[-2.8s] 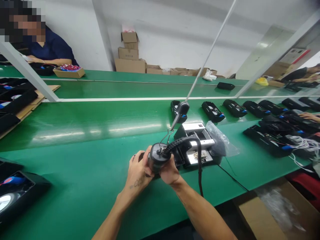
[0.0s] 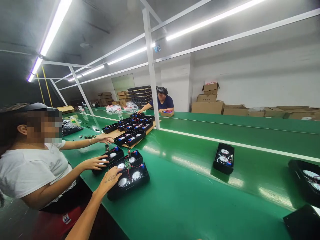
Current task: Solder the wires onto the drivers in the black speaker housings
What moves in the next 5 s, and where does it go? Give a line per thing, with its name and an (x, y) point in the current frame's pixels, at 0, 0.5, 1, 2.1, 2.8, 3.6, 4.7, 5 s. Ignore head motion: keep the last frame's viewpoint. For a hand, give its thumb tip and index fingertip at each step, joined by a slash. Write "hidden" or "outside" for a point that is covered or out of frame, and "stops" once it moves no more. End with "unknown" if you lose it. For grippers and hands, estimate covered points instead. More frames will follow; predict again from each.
black speaker housing with two drivers: (130, 181) (151, 187) (165, 188) (229, 210) (231, 208) (229, 195) (231, 201) (236, 207)
black speaker housing with two drivers: (126, 164) (132, 181) outside stops
left hand: (120, 173)/(123, 172) (139, 196)/(144, 184) (121, 193)/(123, 187) (210, 210)/(208, 198) (213, 213)/(218, 207) (218, 197)/(214, 187) (219, 204)/(214, 193) (216, 212)/(216, 207)

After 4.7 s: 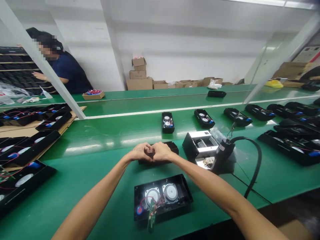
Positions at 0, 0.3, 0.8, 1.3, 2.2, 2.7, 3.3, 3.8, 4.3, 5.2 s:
black hanging electric screwdriver: (222, 155) (222, 155) (223, 159) (253, 156) (171, 148) (169, 149) (181, 150) (265, 154) (262, 152) (232, 162)
left hand: (153, 161)/(149, 155) (152, 168)/(151, 164) (148, 167)/(151, 168) (151, 165)/(153, 165) (158, 163)/(161, 162) (157, 163)/(160, 161) (155, 163)/(157, 161) (155, 162)/(153, 160) (159, 159)/(160, 155) (165, 160)/(168, 157)
right hand: (154, 160)/(153, 156) (162, 163)/(155, 157) (209, 156)/(215, 154) (229, 148)/(237, 149) (157, 149)/(160, 144) (154, 151)/(158, 148) (166, 150)/(169, 144) (241, 146)/(247, 144) (240, 145)/(246, 145) (216, 161)/(220, 157)

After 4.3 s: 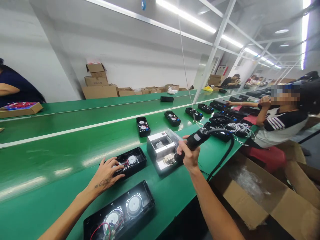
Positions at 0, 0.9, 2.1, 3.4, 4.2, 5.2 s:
black hanging electric screwdriver: (193, 142) (181, 155) (193, 141) (147, 148) (172, 142) (194, 155)
black speaker housing with two drivers: (125, 165) (124, 164) (123, 166) (124, 166) (121, 159) (109, 146)
left hand: (123, 173)/(123, 168) (130, 172)/(132, 167) (134, 171)/(131, 174) (136, 171)/(131, 174) (133, 159)/(125, 164) unknown
right hand: (180, 141)/(184, 139) (170, 158)/(174, 153) (177, 141)/(183, 140) (133, 151)/(138, 148) (155, 144)/(162, 140) (181, 154)/(185, 150)

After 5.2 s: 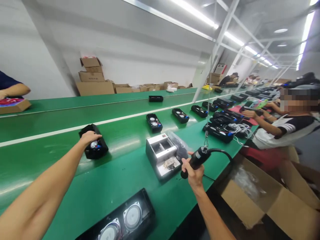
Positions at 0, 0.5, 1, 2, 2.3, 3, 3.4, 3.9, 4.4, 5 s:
black hanging electric screwdriver: (197, 161) (218, 146) (201, 153) (176, 157) (176, 157) (176, 157) (176, 157) (176, 157) (176, 157) (186, 159)
black speaker housing with two drivers: (102, 153) (94, 146) stops
black speaker housing with two drivers: (122, 221) (122, 221) (121, 223) (125, 205) (125, 206) (118, 196) (119, 195) (119, 195) (124, 205) (127, 206)
right hand: (183, 159)/(186, 154) (198, 142)/(201, 136) (186, 149)/(190, 144) (132, 205)/(129, 212) (131, 210)/(127, 216) (120, 201)/(120, 193) (120, 202)/(118, 194) (120, 201)/(120, 194) (137, 209)/(131, 203) (177, 160)/(180, 156)

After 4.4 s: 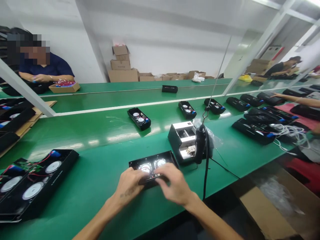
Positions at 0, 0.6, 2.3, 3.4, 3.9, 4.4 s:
black hanging electric screwdriver: (201, 143) (212, 148) (186, 160) (192, 153) (167, 155) (171, 154)
black speaker housing with two drivers: (154, 169) (153, 173) (152, 164) (155, 163) (151, 163) (151, 162)
left hand: (140, 182)/(147, 179) (141, 183)/(148, 182) (143, 175)/(147, 174) (144, 175)/(149, 170) (149, 172)/(149, 173) (148, 172)/(148, 173)
right hand: (161, 177)/(157, 171) (203, 147)/(205, 145) (162, 161)/(167, 157) (168, 155)/(175, 145) (149, 160)/(153, 150) (148, 160)/(152, 151)

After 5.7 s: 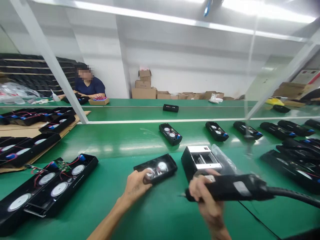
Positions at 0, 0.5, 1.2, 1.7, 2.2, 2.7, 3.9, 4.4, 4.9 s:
black hanging electric screwdriver: (230, 188) (225, 182) (221, 176) stops
black speaker housing with two drivers: (156, 170) (140, 138) stops
black speaker housing with two drivers: (65, 185) (65, 185) (67, 183) (110, 186) (154, 174) (153, 175) (158, 170) (156, 163) (155, 164)
black speaker housing with two drivers: (30, 192) (30, 192) (32, 199) (81, 206) (161, 207) stops
left hand: (148, 181)/(150, 173) (124, 152)/(123, 144) outside/(4, 223) (99, 227)/(108, 210) (198, 227)/(195, 199) (138, 185)/(140, 166) (148, 180)/(152, 168) (149, 170)/(151, 159) (150, 170)/(151, 160)

